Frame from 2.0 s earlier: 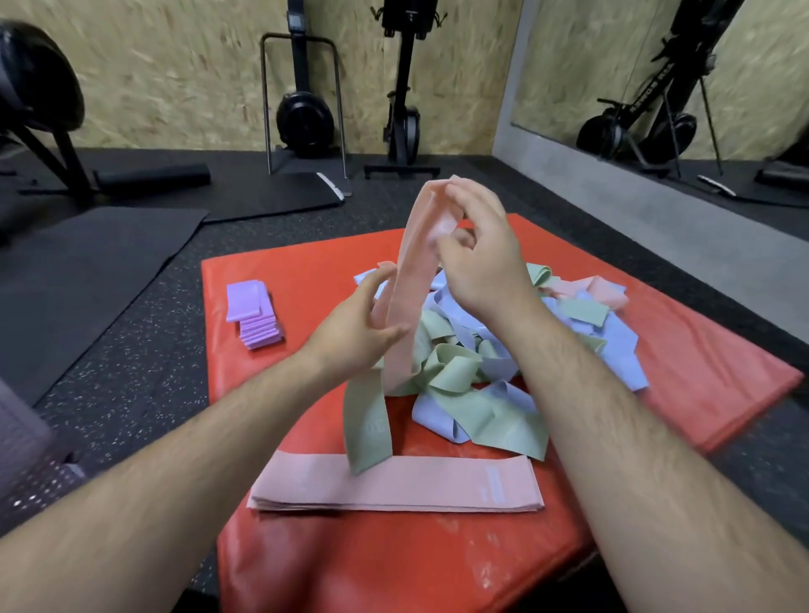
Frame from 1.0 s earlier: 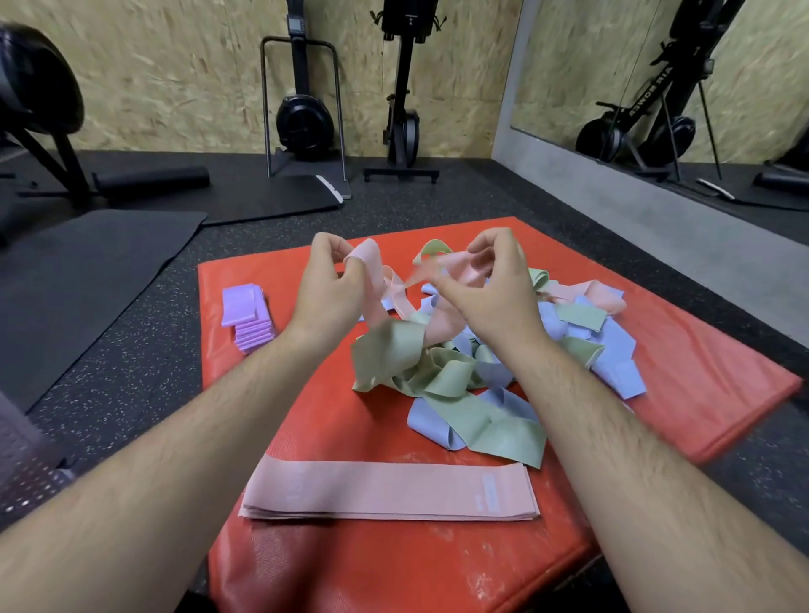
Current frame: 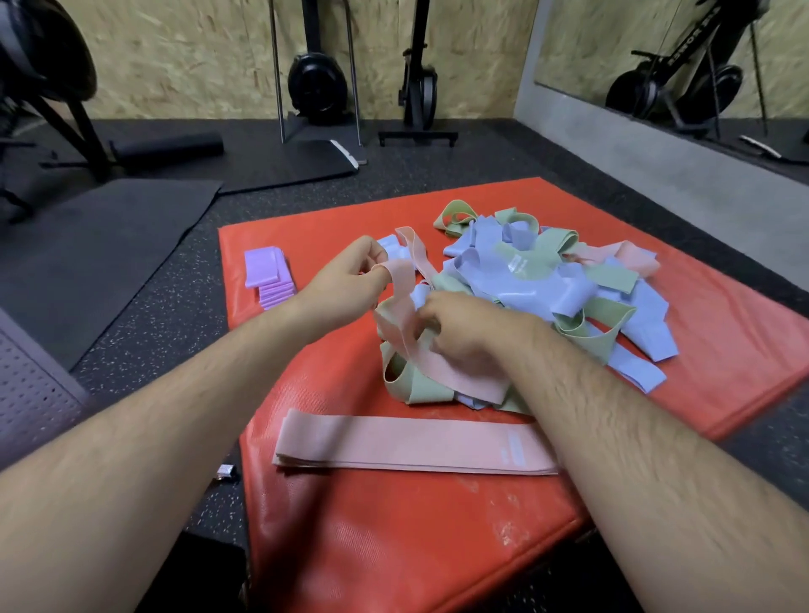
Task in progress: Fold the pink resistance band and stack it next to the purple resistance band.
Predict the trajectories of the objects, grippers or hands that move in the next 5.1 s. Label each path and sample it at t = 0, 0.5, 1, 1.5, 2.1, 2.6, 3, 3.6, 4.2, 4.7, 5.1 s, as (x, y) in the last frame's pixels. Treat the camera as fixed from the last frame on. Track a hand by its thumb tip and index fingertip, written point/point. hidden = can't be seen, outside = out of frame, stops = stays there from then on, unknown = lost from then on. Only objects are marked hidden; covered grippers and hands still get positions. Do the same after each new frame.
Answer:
pink resistance band: (417, 339) (424, 339) (415, 345) (416, 345) (418, 295) (444, 295) (432, 301) (388, 272) (408, 296) (415, 284) (421, 268)
green resistance band: (411, 373) (448, 287) (431, 341) stops
left hand: (390, 267)/(385, 272) (395, 262)/(382, 273) (400, 261)/(405, 260) (400, 252)/(393, 261) (370, 268)/(394, 276) (421, 199)/(421, 224) (397, 211)/(400, 213) (330, 180)/(334, 186) (305, 226)/(308, 233) (313, 225)/(315, 235) (319, 229)/(322, 233)
right hand: (437, 330)/(419, 342) (542, 190)/(530, 192) (498, 268)/(488, 280) (423, 293)/(418, 268) (471, 233)/(460, 242) (452, 214)/(435, 219) (420, 237)/(420, 196) (413, 309)/(424, 307) (486, 326)/(486, 316) (506, 306)/(508, 316) (543, 294)/(532, 271)

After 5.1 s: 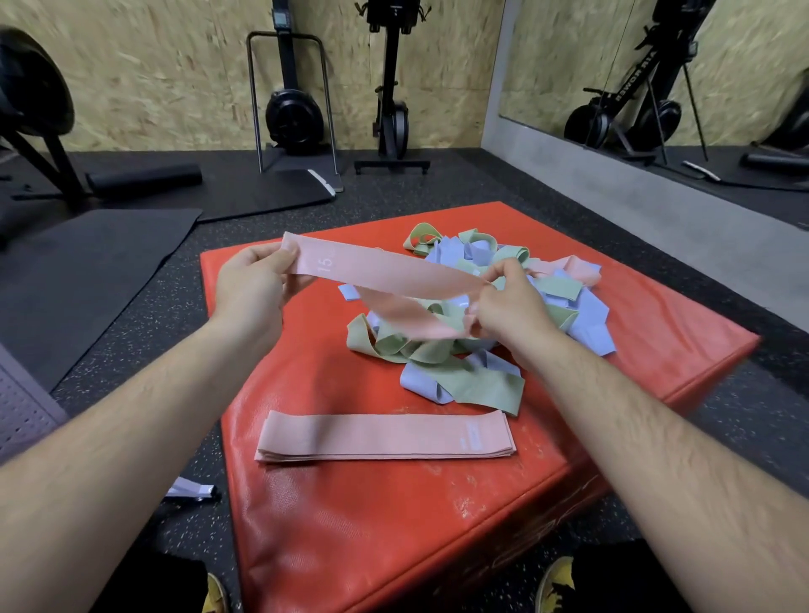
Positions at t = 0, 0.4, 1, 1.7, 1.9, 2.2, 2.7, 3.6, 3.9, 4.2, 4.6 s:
pink resistance band: (386, 281) (386, 280) (380, 296) (380, 389) (385, 418) (386, 429) (384, 431) stops
pink resistance band: (384, 264) (384, 264) (384, 264) (384, 264) (384, 264) (384, 264) (384, 264) (384, 264) (384, 264) (381, 240) (390, 260)
left hand: (294, 248)/(297, 252) (287, 252)/(291, 255) (264, 274)/(263, 273) (269, 379)/(260, 380) (269, 417)/(259, 413) (270, 429)/(260, 423) (277, 428)/(268, 425) (368, 297)/(379, 287) (362, 300)/(372, 287) (345, 281)/(356, 269) (331, 238)/(347, 249)
right hand: (488, 299)/(477, 279) (478, 291)/(477, 279) (480, 294)/(484, 285) (498, 385)/(493, 376) (503, 420)/(497, 415) (500, 434)/(495, 429) (494, 443)/(489, 432) (378, 304)/(376, 295) (382, 303)/(385, 294) (379, 244)/(364, 229) (378, 231)/(378, 206)

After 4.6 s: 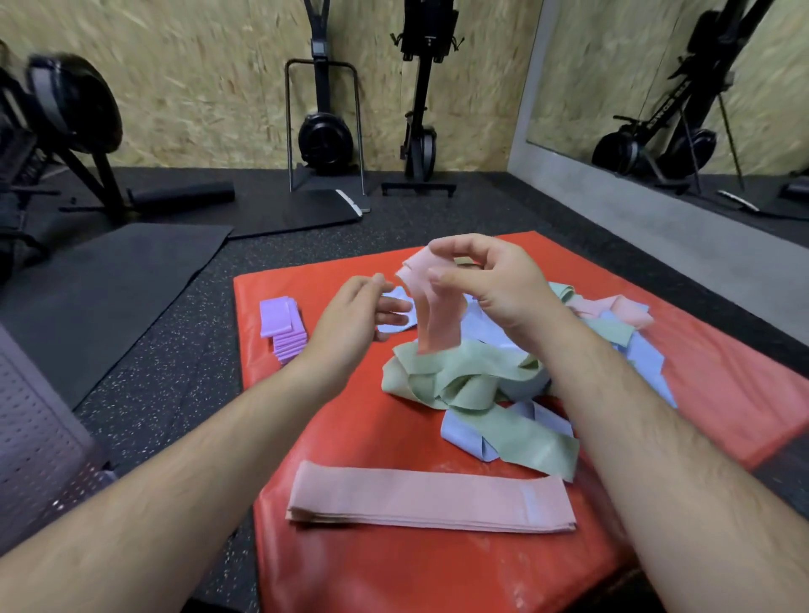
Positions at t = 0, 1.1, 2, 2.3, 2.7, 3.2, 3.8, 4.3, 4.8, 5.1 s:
pink resistance band: (432, 298) (472, 380) (462, 402) (445, 426) (434, 477) (427, 492) stops
left hand: (379, 280)/(394, 292) (397, 344)/(400, 329) (355, 387)/(357, 365) (331, 423)/(332, 403) (320, 474)/(319, 459) (308, 484)/(320, 466) (383, 437)/(384, 439) (549, 364)/(549, 355) (608, 315)/(600, 306) (590, 316)/(585, 312)
right hand: (431, 276)/(432, 250) (525, 431)/(508, 399) (541, 434)/(526, 406) (553, 447)/(544, 438) (552, 491)/(547, 460) (542, 511)/(542, 493) (533, 445)/(540, 448) (560, 369)/(553, 365) (621, 338)/(625, 324) (627, 346)/(638, 328)

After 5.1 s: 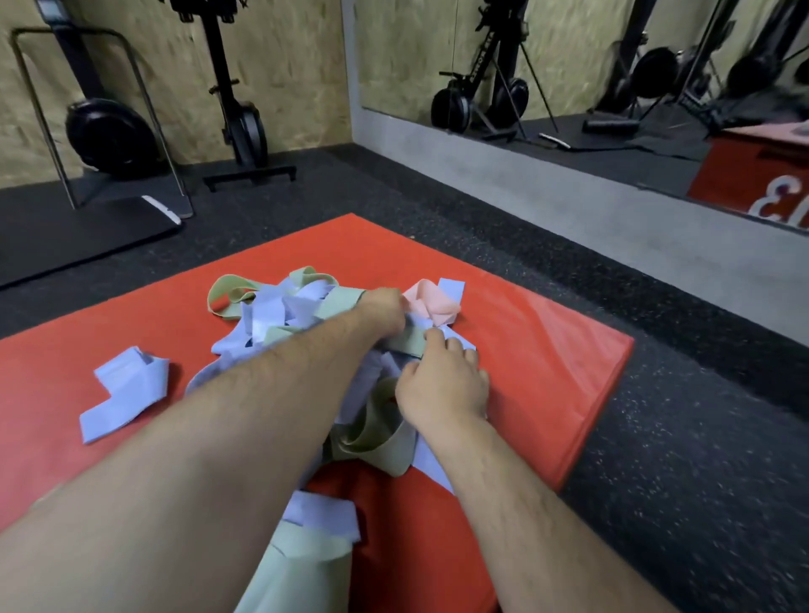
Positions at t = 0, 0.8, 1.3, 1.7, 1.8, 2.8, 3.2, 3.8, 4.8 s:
pink resistance band: (430, 303) (274, 128) (106, 562) outside outside (10, 520) outside outside outside
left hand: (397, 318)/(394, 311) (257, 26)/(256, 68) outside outside outside outside outside outside outside
right hand: (419, 362)/(432, 332) (364, 264)/(367, 227) outside outside outside (10, 371)/(54, 400) outside outside (53, 573)/(69, 556)

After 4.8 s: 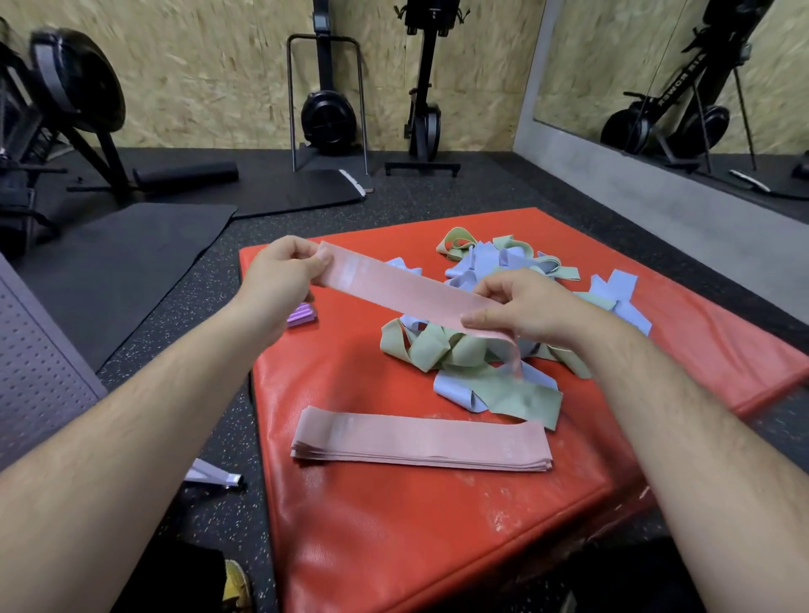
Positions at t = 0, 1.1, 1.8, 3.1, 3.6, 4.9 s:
pink resistance band: (415, 293) (420, 434) (423, 442) (453, 436) stops
stack of pink resistance bands: (422, 442) (422, 442) (423, 445) (453, 439) stops
pile of blue and green resistance bands: (506, 322) (506, 322) (506, 322) (522, 306) stops
left hand: (328, 250)/(326, 259) (307, 416)/(300, 415) (363, 471)/(367, 426) (501, 375)/(509, 318) (473, 308)/(473, 302) (469, 298)/(451, 299)
right hand: (462, 317)/(467, 313) (523, 444)/(522, 418) (491, 479)/(484, 436) (537, 351)/(529, 327) (565, 317)/(553, 302) (535, 325)/(525, 323)

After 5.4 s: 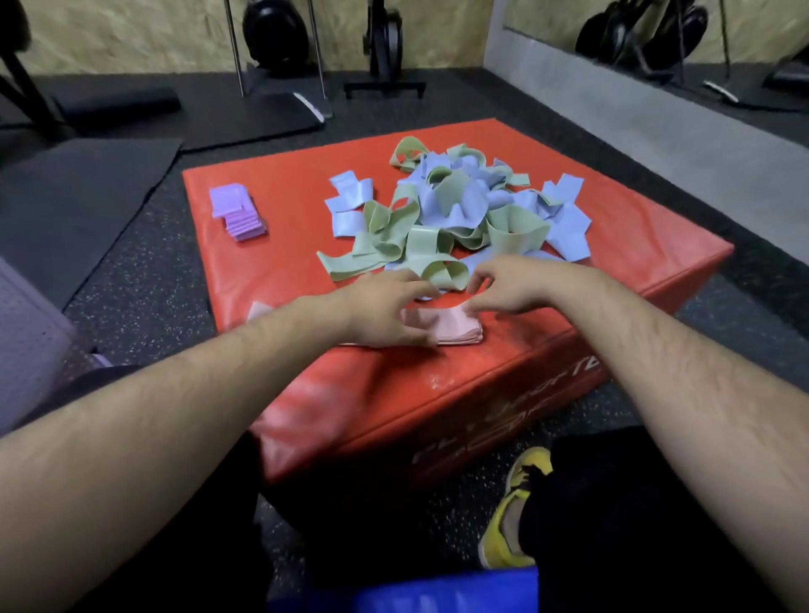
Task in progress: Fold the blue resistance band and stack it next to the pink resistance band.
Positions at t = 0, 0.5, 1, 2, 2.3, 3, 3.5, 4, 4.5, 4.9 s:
stack of pink resistance bands: (411, 325) (402, 326) (406, 325) (380, 331) (368, 329) (374, 327) (356, 302) (309, 212) (287, 202) (261, 168)
left hand: (435, 341)/(435, 296) (407, 348)/(418, 311) (410, 350)/(422, 311) (343, 353)/(344, 302) (346, 353)/(338, 275) (349, 326)/(351, 311) (369, 306)/(376, 280) (313, 195)/(305, 190) (287, 189)/(290, 195) (239, 168)/(234, 168)
right hand: (463, 311)/(473, 300) (454, 325)/(465, 319) (464, 322)/(469, 316) (358, 308)/(364, 300) (333, 291)/(345, 298) (407, 330)/(426, 326) (391, 282)/(395, 276) (315, 220)/(324, 193) (293, 203)/(278, 173) (273, 177)/(261, 152)

